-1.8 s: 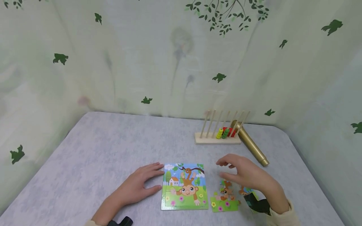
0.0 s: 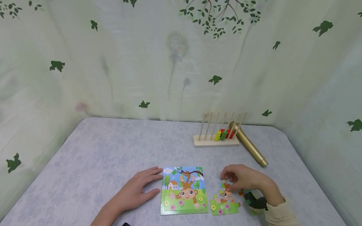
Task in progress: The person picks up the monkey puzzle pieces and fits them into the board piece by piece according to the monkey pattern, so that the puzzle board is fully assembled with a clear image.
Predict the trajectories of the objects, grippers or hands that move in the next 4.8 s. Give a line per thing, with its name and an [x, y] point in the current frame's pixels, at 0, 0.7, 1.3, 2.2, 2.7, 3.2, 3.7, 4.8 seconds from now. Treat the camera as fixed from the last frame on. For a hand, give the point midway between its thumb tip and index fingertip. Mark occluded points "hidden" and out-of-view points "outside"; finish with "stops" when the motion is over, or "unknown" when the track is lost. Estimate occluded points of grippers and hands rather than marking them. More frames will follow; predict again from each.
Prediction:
puzzle piece with monkey eye and forehead: [225, 191] [224, 190] [223, 189] [223, 188] [222, 187] [219, 183] [216, 177] [202, 180]
right hand: [219, 185] [216, 182] [214, 185] [216, 187] [215, 185] [211, 180] [209, 174] [197, 176]

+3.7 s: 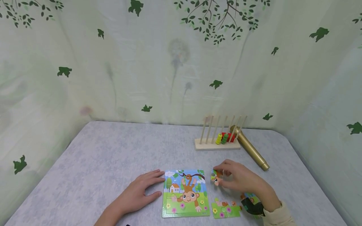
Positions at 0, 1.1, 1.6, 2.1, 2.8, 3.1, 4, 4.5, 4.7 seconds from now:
puzzle piece with monkey eye and forehead: [217, 178] [204, 181] [197, 187] [190, 192] [187, 192] stops
right hand: [210, 176] [198, 178] [191, 185] [185, 189] [182, 192] stops

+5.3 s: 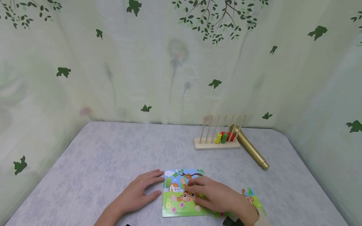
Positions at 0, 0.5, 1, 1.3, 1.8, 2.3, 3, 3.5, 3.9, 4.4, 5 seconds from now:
right hand: [184, 194] [185, 195] [187, 193] [190, 192] [198, 193] [205, 191] [217, 189] [226, 188] [232, 189] [234, 189] [238, 189]

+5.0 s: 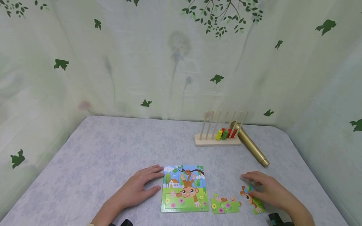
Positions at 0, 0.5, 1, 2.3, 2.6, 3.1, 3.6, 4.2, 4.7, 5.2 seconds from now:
puzzle piece with monkey eye, ear and blue sky: [247, 193] [247, 193] [248, 193] [245, 189] [245, 189] [240, 184] [234, 182] [225, 181] [218, 181] [223, 198]
right hand: [238, 186] [240, 187] [239, 187] [237, 188] [237, 188] [233, 185] [228, 182] [218, 182] [211, 180] [205, 185]

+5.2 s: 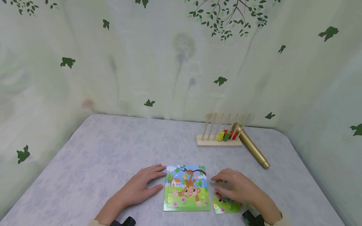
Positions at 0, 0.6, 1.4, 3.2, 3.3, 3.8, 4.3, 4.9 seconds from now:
puzzle piece with monkey eye, ear and blue sky: [225, 198] [225, 198] [223, 187] [217, 182] [216, 182] [214, 180] [205, 179] [197, 185]
right hand: [207, 185] [215, 197] [213, 189] [213, 181] [213, 181] [210, 181] [202, 179] [196, 184]

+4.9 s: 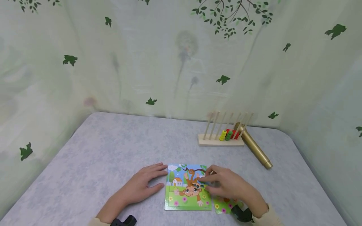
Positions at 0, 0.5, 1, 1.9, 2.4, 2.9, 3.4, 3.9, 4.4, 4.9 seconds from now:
right hand: [197, 184] [196, 185] [196, 187] [196, 187] [196, 188] [195, 188] [196, 186] [205, 187] [210, 190] [214, 199]

